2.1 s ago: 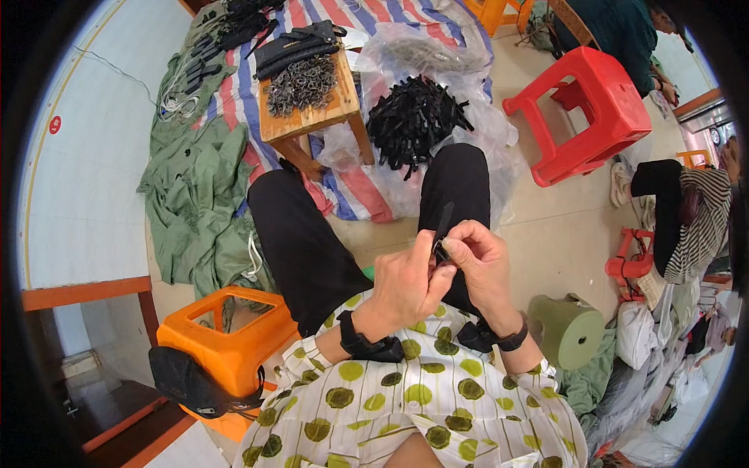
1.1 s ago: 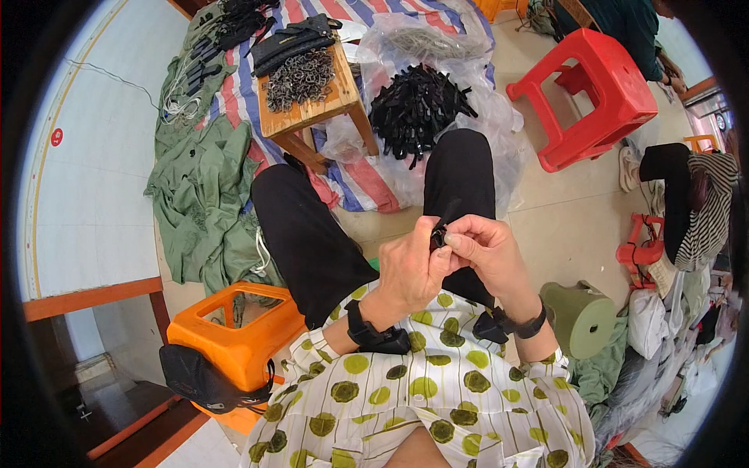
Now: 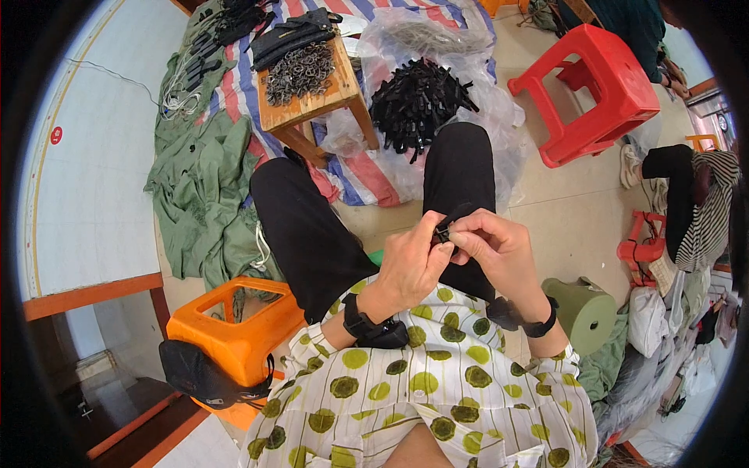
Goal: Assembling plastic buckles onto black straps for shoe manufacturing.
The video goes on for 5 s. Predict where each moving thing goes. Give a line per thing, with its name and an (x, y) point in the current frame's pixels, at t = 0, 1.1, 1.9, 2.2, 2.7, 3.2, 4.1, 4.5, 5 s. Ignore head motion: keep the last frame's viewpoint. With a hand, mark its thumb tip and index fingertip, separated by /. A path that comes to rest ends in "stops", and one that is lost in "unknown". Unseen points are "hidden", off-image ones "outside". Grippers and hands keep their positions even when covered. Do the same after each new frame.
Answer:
black strap with buckle: (444, 230) (452, 225) (442, 215) (458, 214) (443, 220) (440, 229) (282, 188) hidden hidden
left hand: (451, 243)/(443, 223) (446, 245)/(449, 239) (439, 234)/(452, 225) (454, 234)/(457, 250) (439, 230)/(444, 244) (427, 234)/(432, 255) (292, 192)/(294, 189) (272, 155)/(264, 147) (215, 163)/(212, 123)
right hand: (458, 236)/(455, 232) (485, 213)/(479, 216) (456, 194)/(447, 208) (465, 187)/(468, 214) (454, 201)/(455, 225) (448, 212)/(451, 234) (530, 180)/(522, 190) (539, 184)/(533, 193) (515, 190)/(503, 201)

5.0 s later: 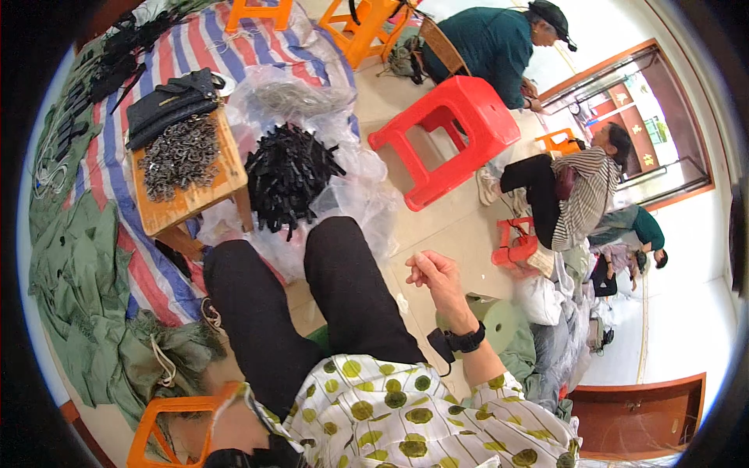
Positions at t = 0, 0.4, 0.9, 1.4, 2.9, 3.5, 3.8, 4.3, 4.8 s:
small bundle of black straps: (173, 257) (173, 257) (173, 257) (173, 257) (145, 293) (151, 313) (161, 271) (167, 263) (167, 263)
left hand: (175, 343)/(133, 265) (248, 336)/(190, 278) (132, 285)/(106, 273) (193, 286)/(186, 285) (174, 305)/(160, 315) (173, 338)/(167, 336) (189, 283)/(184, 287) (191, 278)/(173, 275) (189, 286)/(192, 284)
right hand: (421, 255)/(409, 266) (415, 254)/(403, 263) (410, 225)/(403, 236) (410, 222)/(405, 224) (355, 210)/(352, 216) (331, 212)/(329, 219) (305, 214)/(304, 222) (323, 207)/(322, 215) (339, 206)/(338, 216)

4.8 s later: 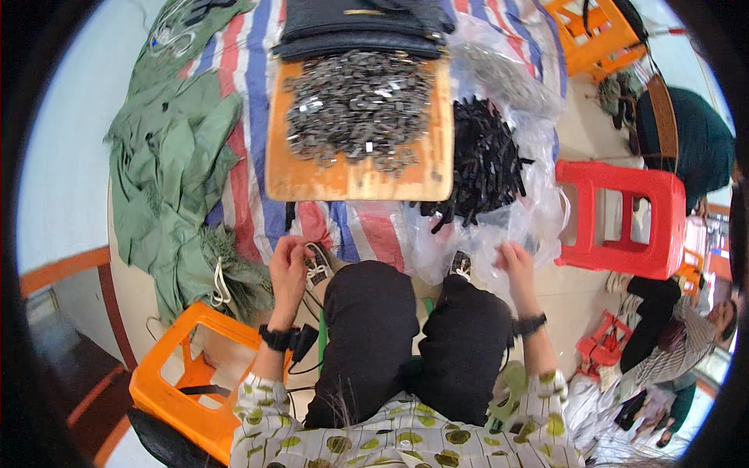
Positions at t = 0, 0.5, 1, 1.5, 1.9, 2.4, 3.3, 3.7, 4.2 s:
black strap: hidden (471, 176) (515, 223) (422, 405) (405, 411) (428, 423) (407, 384) (415, 373) (415, 389)
left hand: (301, 247)/(306, 245) (312, 264)/(314, 259) (317, 361)/(316, 356) (412, 413)/(415, 400) (391, 411)/(397, 406) (412, 441)/(420, 417) (389, 393)/(402, 378) (397, 383)/(408, 367) (392, 402)/(402, 386)
right hand: (506, 245)/(497, 252) (470, 181)/(472, 186) (525, 247)/(513, 243) (455, 415)/(458, 402) (420, 423)/(417, 412) (441, 416)/(428, 410) (420, 171)/(418, 150) (430, 162)/(434, 148) (497, 334)/(483, 326)

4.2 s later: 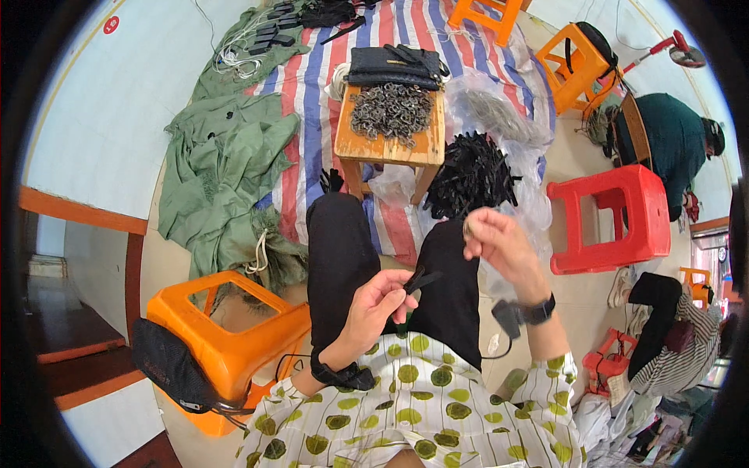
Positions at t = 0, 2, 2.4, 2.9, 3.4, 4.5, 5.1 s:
black strap: (420, 281) (428, 328) (438, 334) (439, 344) (438, 338) (435, 349) (416, 341)
small dark metallic buckle: (468, 229) (441, 331) (449, 330) (447, 340) (451, 336) hidden hidden
left hand: (401, 291)/(410, 280) (426, 335)/(432, 334) (429, 336)/(438, 338) (432, 345)/(438, 342) (445, 345)/(446, 329) (452, 356)/(445, 346) (426, 342)/(420, 338)
right hand: (475, 222)/(466, 223) (455, 331)/(446, 332) (461, 327)/(454, 330) (457, 332)/(450, 336) (452, 331)/(445, 332) (452, 341)/(452, 353) (551, 313)/(536, 329)

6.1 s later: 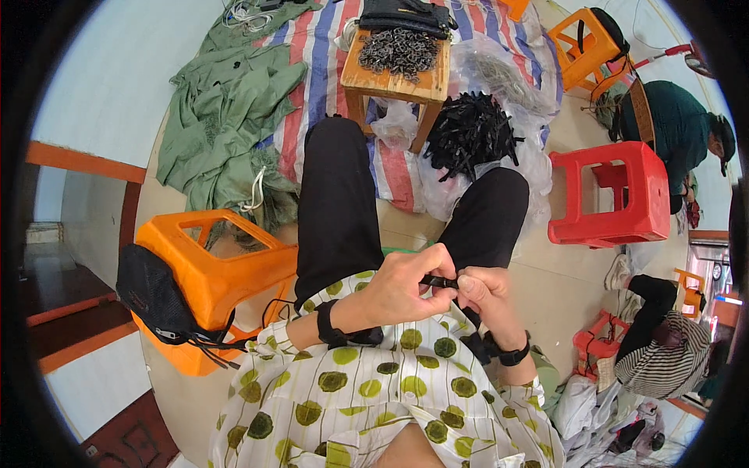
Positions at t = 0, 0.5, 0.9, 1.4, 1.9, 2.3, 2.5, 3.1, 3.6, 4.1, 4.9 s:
black strap: (438, 282) (439, 286) (437, 290) (435, 285) (434, 276) (434, 278) (437, 280) (438, 275) (441, 282) (454, 264) (456, 287)
left hand: (450, 289)/(447, 274) (452, 294)/(444, 281) (453, 299)/(445, 284) (448, 295)/(443, 280) (446, 285)/(439, 275) (446, 284)/(442, 272) (451, 288)/(446, 276) (451, 285)/(448, 270) (447, 260)/(453, 262) (452, 276)/(453, 264) (449, 291)/(451, 279)
right hand: (468, 273)/(468, 302) (470, 278)/(469, 309) (464, 286)/(466, 314) (469, 280)/(468, 310) (471, 268)/(471, 299) (466, 267)/(464, 293) (474, 267)/(472, 294) (474, 258)/(477, 287) (463, 263)/(459, 259) (469, 251)/(464, 250) (480, 264)/(469, 259)

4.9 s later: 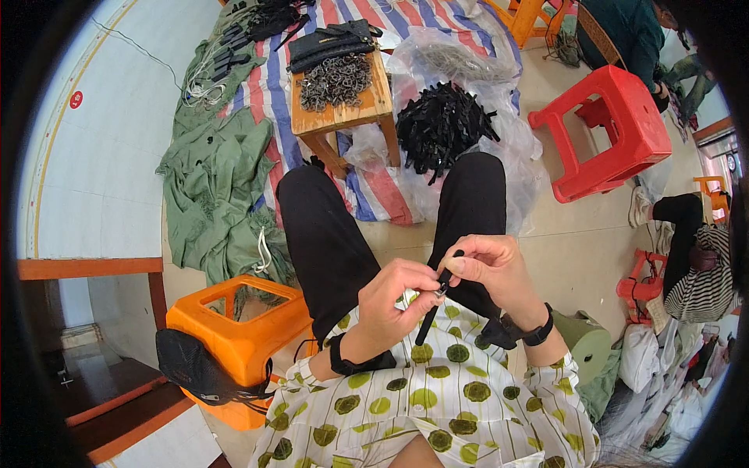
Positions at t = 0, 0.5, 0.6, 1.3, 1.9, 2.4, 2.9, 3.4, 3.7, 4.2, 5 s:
black strap: (439, 290) (451, 280) (450, 278) (445, 272) (442, 271) (436, 270) (431, 265) (437, 266) (432, 270) (419, 272) (418, 256)
small dark metallic buckle: (440, 290) (447, 290) (446, 290) (439, 284) (437, 286) (432, 285) (432, 284) (432, 282) (426, 284) hidden hidden
left hand: (437, 294)/(431, 283) (438, 299)/(437, 290) (440, 299)/(436, 289) (434, 287)/(428, 278) (434, 287)/(430, 280) (433, 286)/(423, 278) (425, 278)/(422, 276) (432, 281)/(423, 277) (429, 284)/(418, 278) (413, 271)/(406, 266) (412, 261)/(409, 253)
right hand: (454, 261)/(444, 259) (460, 264)/(452, 261) (461, 262)/(453, 261) (451, 273)/(443, 253) (450, 265)/(443, 256) (448, 270)/(440, 256) (436, 272)/(433, 261) (449, 261)/(441, 253) (447, 263)/(438, 256) (435, 269)/(426, 265) (428, 247)/(421, 254)

